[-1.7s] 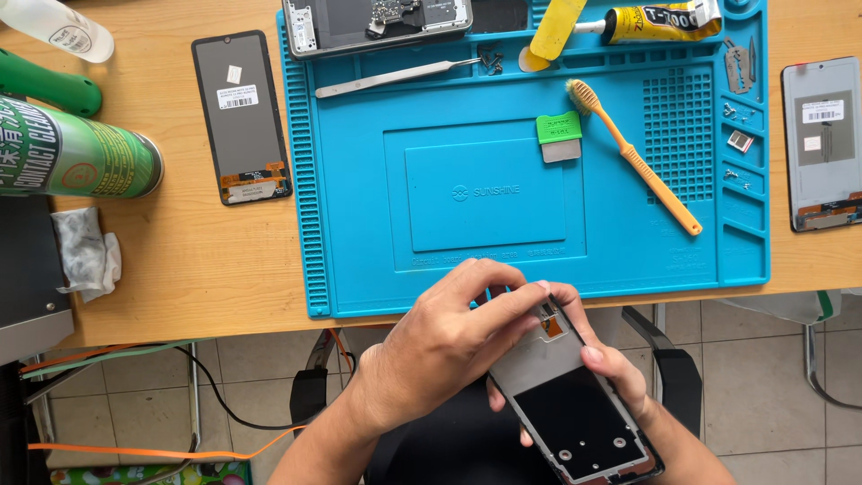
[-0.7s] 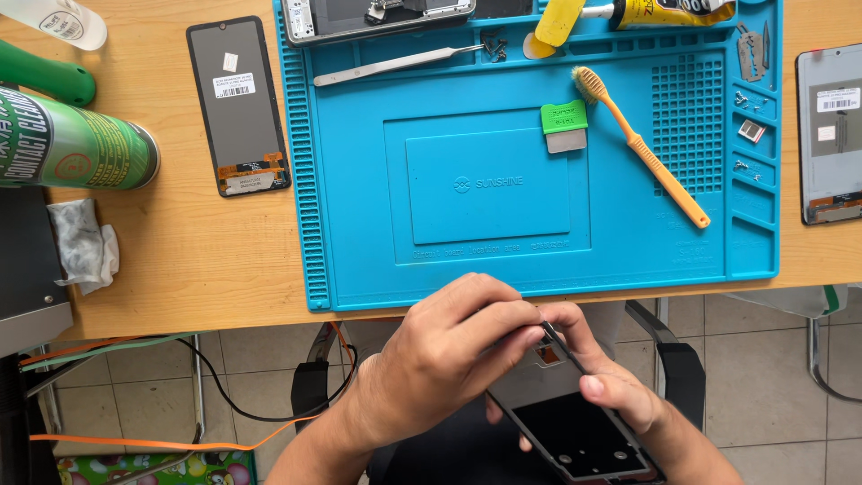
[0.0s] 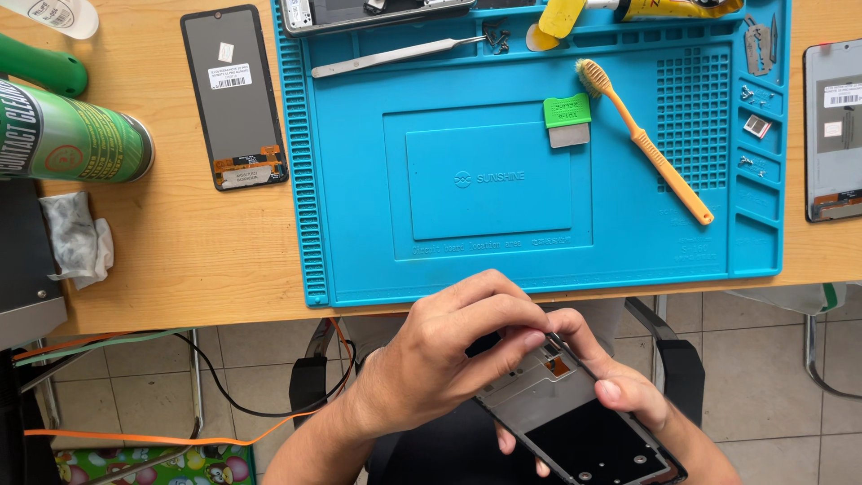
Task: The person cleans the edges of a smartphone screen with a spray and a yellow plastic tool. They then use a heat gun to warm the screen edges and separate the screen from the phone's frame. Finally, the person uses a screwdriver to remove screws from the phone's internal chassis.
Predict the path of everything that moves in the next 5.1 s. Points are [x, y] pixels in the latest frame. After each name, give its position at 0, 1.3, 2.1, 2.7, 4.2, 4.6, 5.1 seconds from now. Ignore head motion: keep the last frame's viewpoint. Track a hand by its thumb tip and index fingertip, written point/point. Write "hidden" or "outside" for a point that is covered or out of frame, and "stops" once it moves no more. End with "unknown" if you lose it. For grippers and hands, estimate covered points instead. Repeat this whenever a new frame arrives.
grey phone mid-frame with black panel: [566, 415] [563, 384] [567, 338] [584, 288] [585, 295] [586, 294] [594, 285]
tiny black scrap: hidden hidden [482, 260] hidden [470, 83] stops
left hand: [538, 336]/[544, 322] [530, 301]/[521, 306] [466, 248]/[477, 255] [474, 55]/[465, 58] [579, 174]/[556, 188] [572, 188]/[554, 189] [529, 168]/[528, 182]
right hand: [603, 381]/[532, 333] [574, 366]/[519, 319] [594, 311]/[550, 260] [617, 249]/[578, 201] [614, 244]/[566, 201] [611, 246]/[564, 205] [629, 234]/[585, 190]

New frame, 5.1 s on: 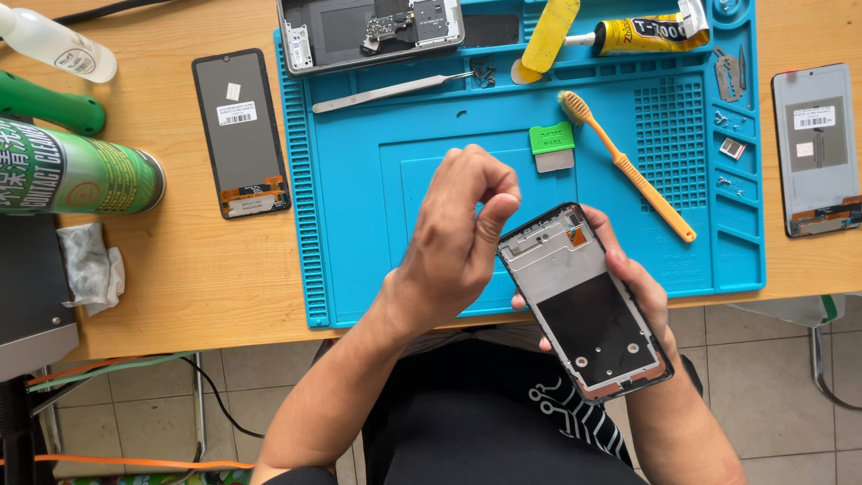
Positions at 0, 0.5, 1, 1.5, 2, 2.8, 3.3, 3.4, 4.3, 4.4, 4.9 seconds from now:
grey phone mid-frame with black panel: [583, 302] [585, 286] [585, 286] [586, 285] [576, 240] [428, 260] stops
green rotary tool with thin metal rod: [46, 104] [46, 104] [46, 104] [46, 104] [46, 104] [46, 104] [46, 104] [46, 104] [17, 140] [67, 138] [87, 152]
left hand: [508, 198]/[511, 209] [364, 175]/[363, 197] [485, 72]/[468, 76] [455, 56]/[496, 35] [563, 321]/[535, 195] [141, 226]/outside [75, 220]/outside [126, 265]/outside [201, 300]/[194, 288] [201, 299]/[200, 286] [198, 311]/[209, 295]
right hand: [612, 253]/[570, 211] [632, 240]/[599, 192] [631, 244]/[601, 193] [632, 244]/[601, 191] [583, 289]/[675, 202] [552, 209]/[553, 176] [436, 235]/[415, 213] [267, 199]/[228, 175] [6, 145]/outside [45, 154]/[10, 131] [72, 141]/[40, 161]

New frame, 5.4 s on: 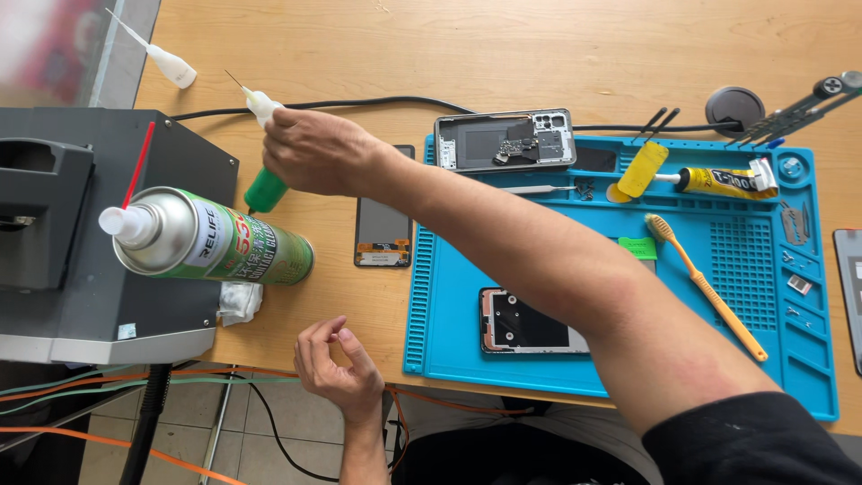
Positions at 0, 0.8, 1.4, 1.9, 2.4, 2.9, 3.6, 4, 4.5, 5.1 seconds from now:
grey phone mid-frame with black panel: [536, 325] [536, 325] [599, 328] [604, 321] [599, 319] [594, 318] [587, 318] [584, 318] stops
green rotary tool with thin metal rod: [269, 182] [627, 178] [757, 401] [761, 413] [764, 419] [782, 412] [789, 397] [801, 387] [784, 370] [788, 366]
left hand: [338, 331]/[346, 323] [380, 327]/[365, 312] [527, 359]/[524, 285] [546, 355]/[538, 280] stops
right hand: [278, 151]/[281, 149] [636, 226]/[647, 168] [826, 387]/[764, 340] [729, 436]/[753, 374] [741, 441]/[755, 387] [760, 427]/[782, 384] [768, 417]/[779, 364] [771, 400]/[790, 354] [761, 387]/[780, 344] [763, 386]/[775, 336]

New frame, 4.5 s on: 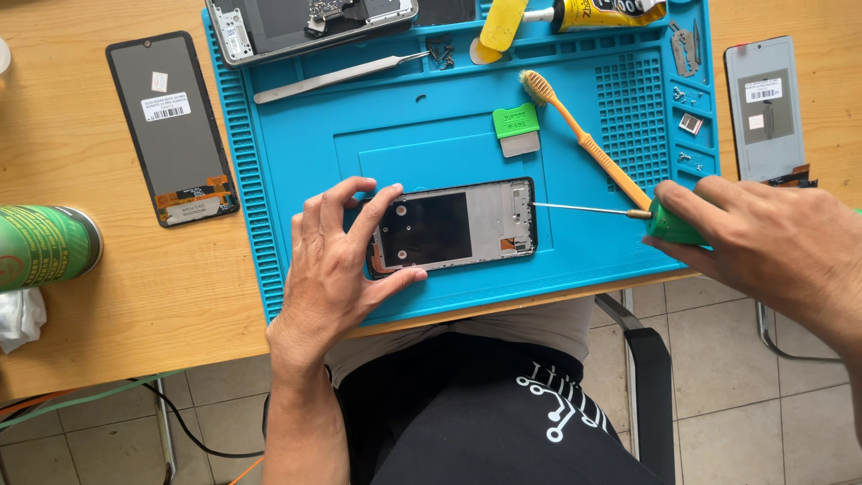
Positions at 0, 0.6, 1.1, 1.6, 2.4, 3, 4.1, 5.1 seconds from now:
green rotary tool with thin metal rod: [676, 224] [679, 217] [679, 201] [669, 192] [576, 265] [579, 260] [565, 351] [652, 292]
left hand: [427, 274]/[398, 189] [429, 275]/[397, 190] [428, 274]/[397, 191] [429, 274]/[398, 189] [456, 237]/[449, 240] [466, 200]/[464, 207] [426, 50]/[412, 77] [413, 275]/[371, 193]
right hand: [654, 248]/[671, 197] [656, 246]/[666, 190] [657, 233]/[671, 179] [648, 226]/[657, 168] [552, 300]/[554, 237] [562, 296]/[551, 239] [563, 365]/[531, 323] [628, 327]/[643, 266]

